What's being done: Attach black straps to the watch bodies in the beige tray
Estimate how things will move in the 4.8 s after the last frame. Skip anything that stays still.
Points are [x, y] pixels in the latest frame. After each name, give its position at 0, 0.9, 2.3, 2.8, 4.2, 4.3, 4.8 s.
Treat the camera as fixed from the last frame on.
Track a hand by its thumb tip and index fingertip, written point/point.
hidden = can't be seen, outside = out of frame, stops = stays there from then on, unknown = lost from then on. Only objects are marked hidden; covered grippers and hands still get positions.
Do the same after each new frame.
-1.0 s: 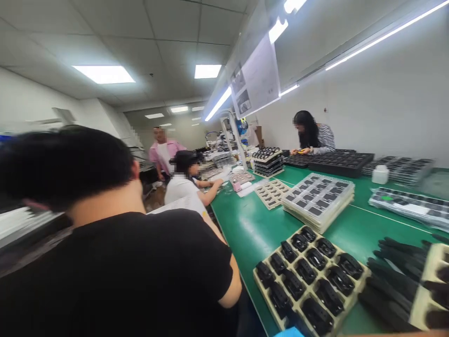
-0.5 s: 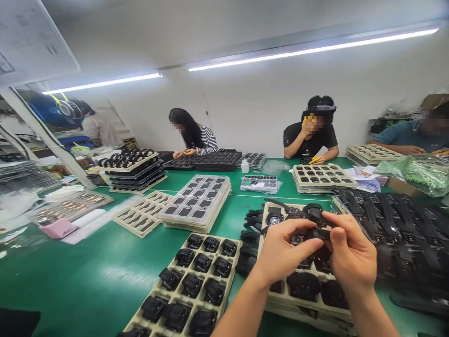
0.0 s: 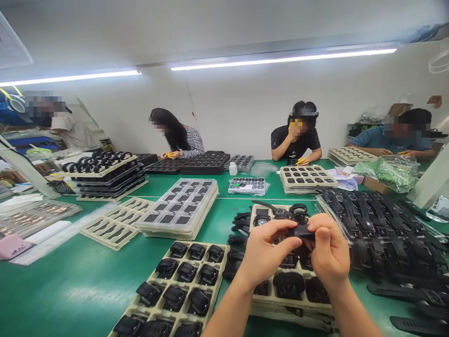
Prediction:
black smartwatch with strap: [302, 230] [297, 226] [296, 225] [301, 224] [269, 198] [260, 200] [261, 209]
left hand: [301, 241]/[299, 227] [299, 234]/[293, 217] [297, 230]/[293, 218] [295, 230]/[303, 223] [219, 215]/[227, 212] [220, 216]/[228, 214] [223, 215]/[231, 214]
right hand: [321, 228]/[310, 235] [308, 225]/[300, 227] [304, 223]/[291, 217] [301, 220]/[294, 215] [265, 201]/[264, 200] [256, 203]/[256, 202] [276, 207]/[277, 203]

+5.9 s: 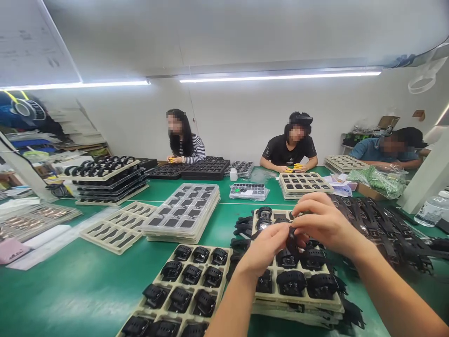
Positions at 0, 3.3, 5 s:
black smartwatch with strap: [292, 234] [306, 229] [299, 227]
left hand: [287, 222]/[300, 233] [300, 240]/[295, 227] [302, 235]/[299, 220]
right hand: [296, 224]/[292, 227] [319, 215]/[313, 212] [308, 219]/[295, 212]

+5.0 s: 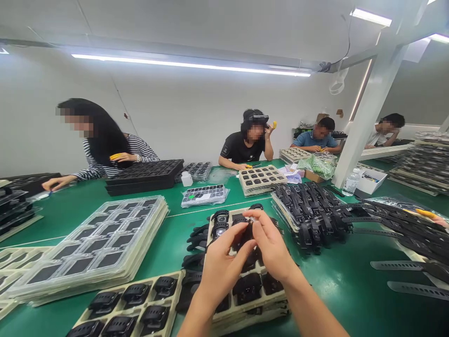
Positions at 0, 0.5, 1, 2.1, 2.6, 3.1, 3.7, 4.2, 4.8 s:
black smartwatch with strap: [247, 232] [237, 228] [236, 231] [238, 235] [244, 257] [260, 261] [260, 261] [261, 261] [250, 230]
left hand: [250, 240]/[248, 224] [232, 226]/[233, 213] [225, 227]/[228, 225] [236, 231]/[237, 223] [247, 236]/[252, 247] [263, 244]/[272, 257] [263, 243]/[271, 255] [264, 244]/[272, 258] [247, 244]/[248, 224]
right hand: [253, 222]/[242, 217] [245, 223]/[242, 218] [245, 227]/[243, 225] [239, 232]/[239, 232] [244, 228]/[244, 234] [268, 205]/[267, 211] [268, 205]/[267, 210] [269, 204]/[268, 209] [253, 219]/[248, 226]

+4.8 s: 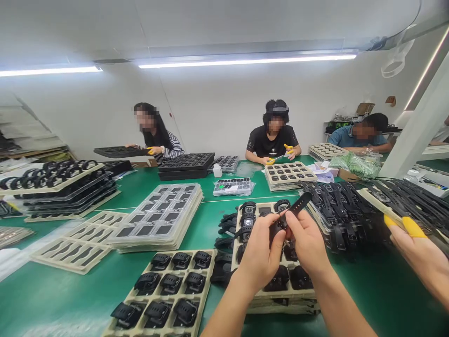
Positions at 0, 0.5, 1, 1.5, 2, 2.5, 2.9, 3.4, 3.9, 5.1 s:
black smartwatch with strap: [282, 221] [284, 218] [262, 224] [279, 218] [275, 219] [280, 221] [280, 219] [289, 230] [290, 235] [278, 227]
left hand: [279, 234]/[281, 215] [275, 233]/[284, 225] [254, 218]/[250, 211] [271, 230]/[267, 212] [276, 226]/[275, 213] [279, 229]/[279, 220] [279, 227]/[278, 220] [285, 237]/[284, 222] [290, 239]/[287, 225] [276, 227]/[274, 220]
right hand: [286, 211]/[279, 217] [286, 214]/[273, 214] [267, 238]/[258, 220] [281, 220]/[278, 217] [280, 221]/[278, 216] [285, 220]/[282, 217] [286, 219]/[280, 211] [305, 222]/[299, 202] [305, 222]/[294, 230] [285, 222]/[276, 224]

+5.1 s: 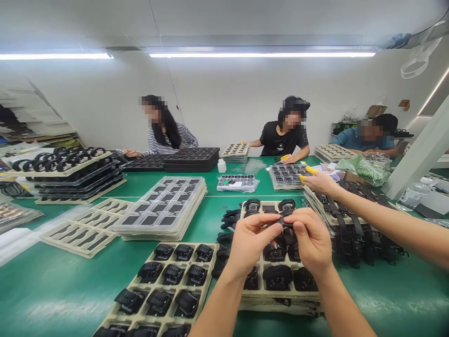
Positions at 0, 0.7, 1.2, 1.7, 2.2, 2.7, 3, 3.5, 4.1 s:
black smartwatch with strap: [286, 227] [292, 219] [295, 218] [277, 221] [289, 221] [297, 228] [290, 231] [254, 196] [247, 203]
left hand: [285, 226]/[281, 219] [284, 224]/[279, 213] [283, 225]/[278, 213] [283, 228]/[280, 218] [281, 219]/[282, 213] [281, 233]/[293, 231] [280, 236]/[291, 230] [218, 214]/[228, 207] [222, 217]/[230, 210]
right hand: [294, 222]/[284, 223] [291, 220]/[288, 214] [286, 220]/[283, 214] [285, 223]/[281, 223] [281, 223]/[276, 210] [283, 224]/[285, 226] [288, 225]/[289, 227] [264, 196]/[265, 195] [284, 201]/[286, 200]

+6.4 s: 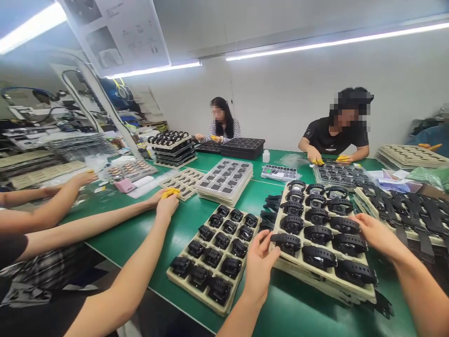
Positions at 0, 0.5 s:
black smartwatch with strap: [297, 187] [232, 195]
black smartwatch with strap: [316, 190] [246, 201]
beige tray of black watches: [318, 232] [224, 246]
left hand: [279, 246]/[269, 232] [173, 259]/[169, 248]
right hand: [346, 215]/[350, 226] [261, 234]/[265, 242]

